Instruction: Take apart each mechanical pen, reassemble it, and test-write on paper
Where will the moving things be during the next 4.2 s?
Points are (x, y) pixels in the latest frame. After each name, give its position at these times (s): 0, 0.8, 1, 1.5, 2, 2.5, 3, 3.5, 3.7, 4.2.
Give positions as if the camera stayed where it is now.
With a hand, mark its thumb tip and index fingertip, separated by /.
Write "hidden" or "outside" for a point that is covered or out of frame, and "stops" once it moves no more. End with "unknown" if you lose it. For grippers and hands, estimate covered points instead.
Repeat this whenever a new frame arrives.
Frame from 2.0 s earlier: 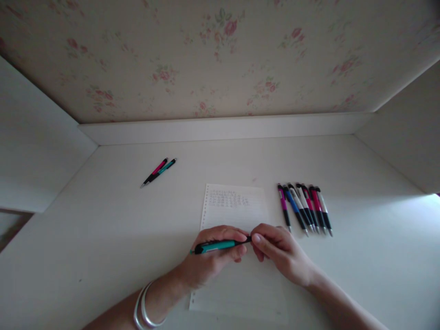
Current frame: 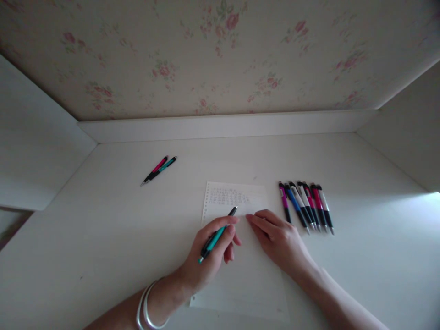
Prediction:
teal pen barrel: (212, 243) (233, 250) (238, 244) (241, 248) (238, 250) (237, 245) (242, 254) stops
short black rubber grip sleeve: (232, 214) (234, 212) (246, 223) (275, 206) (245, 214) (244, 218) stops
left hand: (234, 227)/(238, 220) (239, 233)/(244, 226) (245, 244)/(244, 225) (248, 248)/(250, 230) (244, 241)/(243, 223) (248, 244)/(247, 232) (250, 245)/(258, 257) (247, 240)/(257, 245) stops
right hand: (254, 221)/(244, 219) (255, 219)/(250, 220) (255, 220)/(251, 229) (276, 202)/(271, 206) (247, 216)/(250, 224) (251, 226)/(253, 232) (254, 227)/(253, 246) (254, 229)/(246, 227) (252, 236)/(248, 220) (256, 233)/(250, 208)

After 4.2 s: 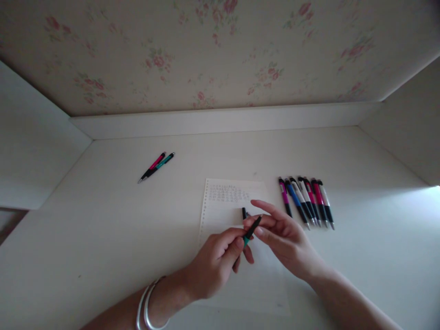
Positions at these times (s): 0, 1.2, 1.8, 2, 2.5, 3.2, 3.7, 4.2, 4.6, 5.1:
teal pen barrel: (241, 249) (241, 249) (242, 248) (242, 250) (242, 249) (241, 246) (233, 241) (234, 243) (234, 243) (233, 237)
black pen front tube: (254, 226) (254, 226) (255, 225) (255, 226) (263, 217) (282, 201) (239, 215) (233, 211) (234, 210) (230, 214)
thin ink refill: hidden hidden hidden hidden (253, 233) (258, 225) (242, 215) (246, 223) (247, 223) (244, 218)
left hand: (247, 238)/(257, 244) (248, 238)/(256, 245) (247, 240)/(257, 245) (247, 240)/(256, 247) (247, 242)/(256, 232) (248, 243)/(252, 242) (235, 234)/(239, 228) (235, 242)/(241, 236) (237, 242)/(242, 235) (237, 235)/(241, 232)
right hand: (257, 229)/(251, 204) (259, 229)/(254, 200) (255, 229)/(256, 206) (258, 228)/(255, 203) (267, 217)/(268, 197) (283, 201)/(291, 188) (244, 219)/(234, 219) (236, 221)/(231, 228) (233, 222)/(230, 226) (247, 213)/(243, 221)

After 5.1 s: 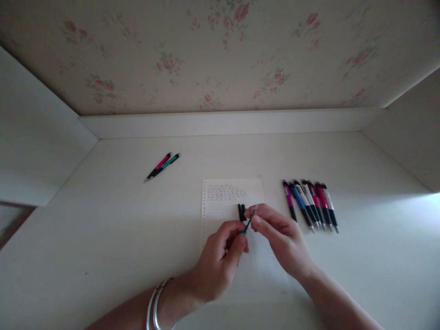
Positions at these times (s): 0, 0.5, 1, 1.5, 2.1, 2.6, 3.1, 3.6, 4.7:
teal pen barrel: (239, 238) (235, 237) (234, 240) (234, 236) (241, 240) (240, 236) (240, 227) (238, 228) (224, 214)
thin ink refill: (251, 219) (251, 213) (252, 219) (249, 210) (236, 196) (236, 208) stops
left hand: (244, 236)/(246, 233) (240, 232)/(243, 233) (239, 236)/(244, 233) (240, 230)/(244, 228) (245, 242)/(249, 236) (245, 237)/(245, 226) (248, 242)/(242, 223) (238, 237)/(243, 226) (220, 227)/(233, 218)
right hand: (254, 215)/(249, 222) (273, 191)/(269, 195) (237, 211)/(239, 216) (251, 227)/(242, 218) (237, 207)/(235, 213) (249, 204)/(243, 212) (250, 212)/(252, 228) (249, 219)/(246, 221) (245, 205)/(241, 205)

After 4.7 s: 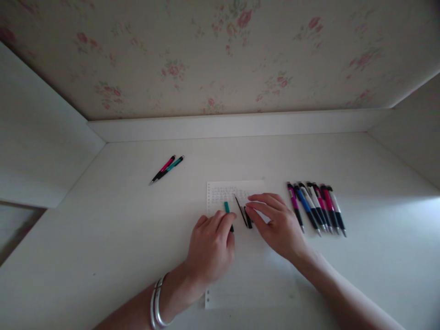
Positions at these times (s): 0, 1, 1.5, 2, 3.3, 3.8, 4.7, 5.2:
teal pen barrel: (229, 216) (228, 217) (228, 217) (227, 209) (225, 207) (226, 207) (224, 211) (224, 211)
thin ink refill: (241, 212) (241, 212) (241, 212) (242, 213) (239, 215) (246, 215) (268, 212) (266, 206)
left hand: (225, 229)/(238, 220) (264, 292)/(260, 298) (264, 291)/(262, 300) (238, 230)/(242, 224) (232, 219)/(233, 222) (232, 221)/(233, 223) (241, 226)/(245, 218) (239, 223)/(242, 221)
right hand: (250, 208)/(245, 207) (260, 209)/(257, 210) (258, 205)/(257, 209) (237, 198)/(242, 202) (237, 200)/(240, 206) (241, 202)/(239, 207) (270, 201)/(267, 195) (270, 199)/(270, 203)

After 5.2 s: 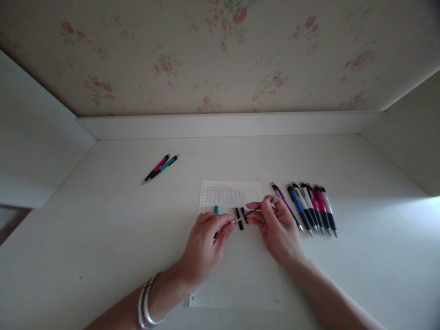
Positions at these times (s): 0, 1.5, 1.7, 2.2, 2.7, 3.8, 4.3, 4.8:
teal pen barrel: (217, 212) (225, 215) (225, 215) (225, 216) (226, 215) (234, 222) (242, 242) (230, 244)
thin ink refill: (258, 208) (254, 206) (254, 205) (254, 206) (255, 207) (253, 215) (250, 223) (236, 221)
left hand: (231, 224)/(235, 222) (222, 219)/(225, 215) (222, 219)/(225, 215) (225, 220)/(226, 217) (225, 220)/(226, 216) (231, 226)/(234, 225) (240, 239)/(250, 237) (235, 230)/(241, 238)
right hand: (262, 201)/(263, 204) (265, 198)/(263, 204) (266, 197)/(264, 203) (265, 199)/(262, 204) (263, 200)/(260, 205) (248, 213)/(248, 223) (243, 225)/(244, 240) (243, 215)/(236, 202)

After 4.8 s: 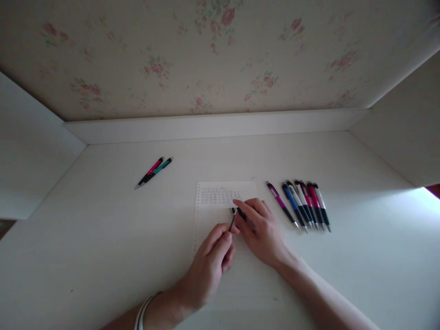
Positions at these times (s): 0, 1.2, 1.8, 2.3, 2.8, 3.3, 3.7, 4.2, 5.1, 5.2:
teal pen barrel: (226, 246) hidden hidden hidden (225, 255) (224, 255) (224, 255) (224, 256) hidden hidden
black pen front tube: (234, 214) (234, 214) (234, 214) (234, 214) (234, 214) (241, 213) (238, 215) (233, 220) (256, 209) (255, 210)
thin ink refill: (232, 222) (237, 223) (240, 227) (240, 227) (235, 225) (231, 223) (230, 222) (230, 225) (239, 227) (239, 228)
left hand: (231, 230)/(237, 239) (235, 232)/(240, 247) (237, 236)/(239, 252) (238, 236)/(240, 251) (232, 234)/(234, 251) (230, 227)/(234, 235) (229, 228)/(234, 241) (228, 228)/(234, 242) (237, 234)/(242, 250) (237, 235)/(242, 250)
right hand: (239, 216)/(231, 202) (257, 203)/(253, 203) (250, 211)/(248, 211) (247, 213)/(246, 207) (255, 204)/(251, 204) (240, 215)/(235, 206) (237, 219)/(238, 210) (236, 222)/(239, 229) (256, 209)/(250, 207) (254, 210)/(248, 208)

